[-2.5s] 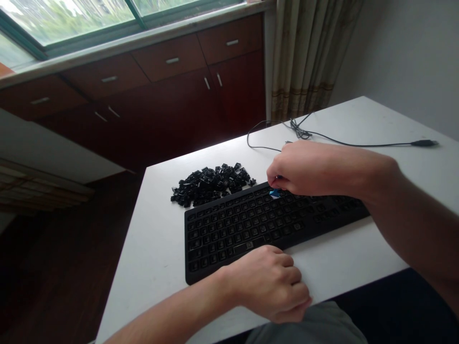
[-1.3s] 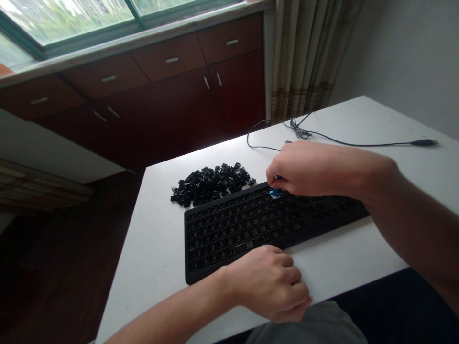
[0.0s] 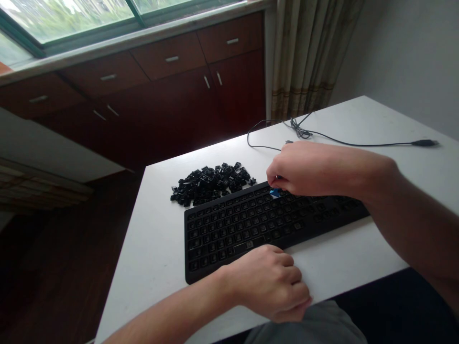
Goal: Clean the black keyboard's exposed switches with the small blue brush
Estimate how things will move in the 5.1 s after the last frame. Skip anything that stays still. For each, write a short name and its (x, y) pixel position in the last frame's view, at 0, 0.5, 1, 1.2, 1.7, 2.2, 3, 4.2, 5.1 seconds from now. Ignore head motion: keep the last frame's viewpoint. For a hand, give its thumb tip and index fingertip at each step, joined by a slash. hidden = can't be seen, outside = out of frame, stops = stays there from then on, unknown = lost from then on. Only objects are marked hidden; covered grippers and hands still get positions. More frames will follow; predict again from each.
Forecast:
small blue brush with white bristles: (276, 189) (280, 184) (279, 183) (274, 184) (271, 183) (276, 183) (276, 178) (272, 179) (255, 195)
left hand: (310, 303)/(288, 296) (309, 304)/(286, 295) (308, 307)/(284, 298) (307, 311)/(283, 298) (293, 299)/(279, 294) (294, 298)/(277, 293) (287, 285)/(276, 289) (286, 299)/(273, 300) (286, 298)/(273, 298)
right hand: (284, 181)/(293, 190) (287, 177)/(292, 184) (284, 178)/(285, 181) (274, 181)/(267, 180) (270, 184)/(267, 181) (274, 185)/(278, 190) (271, 181)/(277, 183) (269, 184)/(266, 182) (258, 199)/(250, 195)

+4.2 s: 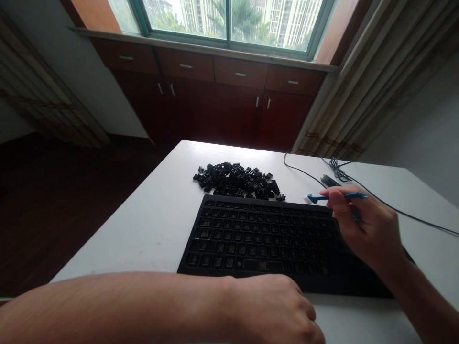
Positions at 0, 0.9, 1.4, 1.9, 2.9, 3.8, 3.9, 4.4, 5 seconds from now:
small blue brush with white bristles: (336, 197) (311, 205) (311, 201) (312, 205) (311, 218) (316, 213) (313, 210) (333, 211) (340, 212)
left hand: outside outside outside outside outside outside outside outside/(282, 341) outside
right hand: (330, 200)/(323, 198) (311, 212)/(305, 203) (310, 211)/(304, 200) (312, 215)/(305, 206) (318, 209)/(306, 215) (326, 206)/(315, 211) (321, 202)/(311, 207) (337, 198)/(328, 210) (344, 201)/(335, 210)

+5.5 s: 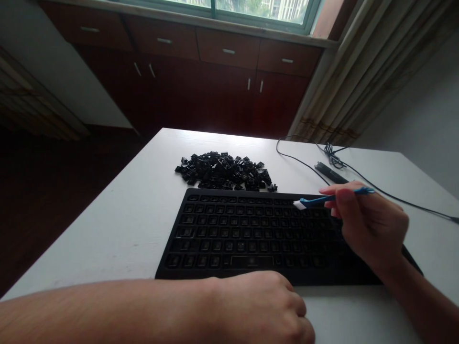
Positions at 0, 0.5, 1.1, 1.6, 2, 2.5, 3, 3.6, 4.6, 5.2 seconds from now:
small blue brush with white bristles: (331, 198) (329, 189) (331, 192) (332, 196) (318, 198) (322, 209) (315, 205) (316, 208) (319, 214) (325, 215)
right hand: (336, 194)/(323, 197) (326, 199)/(321, 186) (331, 196)/(320, 191) (331, 199)/(320, 187) (320, 194)/(312, 187) (325, 195)/(311, 205) (323, 208)/(310, 205) (325, 207)/(308, 210) (321, 223)/(309, 215) (335, 216)/(318, 218)

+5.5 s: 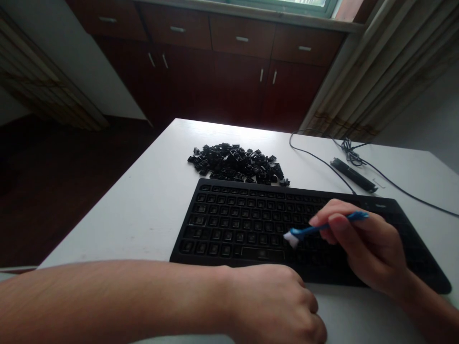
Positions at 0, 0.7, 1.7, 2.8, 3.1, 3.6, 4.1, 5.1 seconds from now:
small blue brush with white bristles: (324, 226) (335, 207) (331, 241) (345, 229) (332, 228) (351, 230) (357, 226) (351, 215)
right hand: (331, 224)/(317, 227) (333, 217)/(322, 203) (337, 233)/(317, 242) (360, 225)/(336, 235) (331, 231)/(315, 221) (363, 210)/(329, 223) (368, 210)/(329, 216) (357, 189)/(324, 190)

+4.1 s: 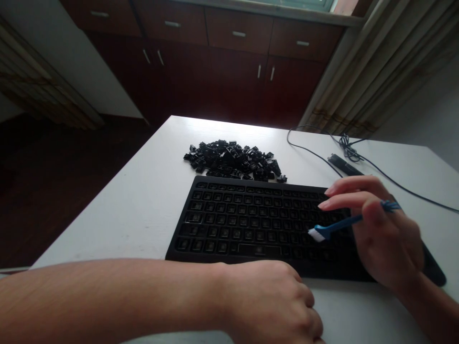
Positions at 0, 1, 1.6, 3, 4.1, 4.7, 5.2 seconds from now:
small blue brush with white bristles: (353, 220) (348, 209) (339, 200) (368, 164) (372, 163) (376, 165) (365, 179)
right hand: (364, 204)/(325, 211) (353, 183)/(320, 185) (346, 180)/(314, 183) (346, 174)/(333, 166) (355, 167)/(336, 163) (349, 173)/(335, 162) (331, 184)/(322, 173)

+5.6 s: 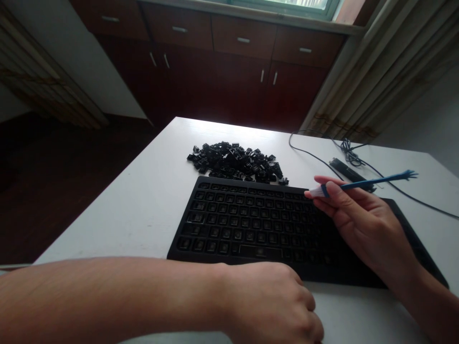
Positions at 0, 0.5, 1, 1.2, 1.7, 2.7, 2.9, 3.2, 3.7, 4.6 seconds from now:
small blue brush with white bristles: (360, 183) (361, 187) (359, 190) (360, 188) (338, 195) (355, 192) (356, 193) (355, 192) (345, 188) (354, 177)
right hand: (331, 187)/(321, 181) (327, 194)/(318, 183) (323, 197)/(314, 189) (323, 197)/(313, 188) (311, 209)/(303, 197) (320, 201)/(313, 195) (318, 199)/(313, 192) (317, 200)/(311, 192) (316, 202)/(311, 187) (325, 193)/(313, 190)

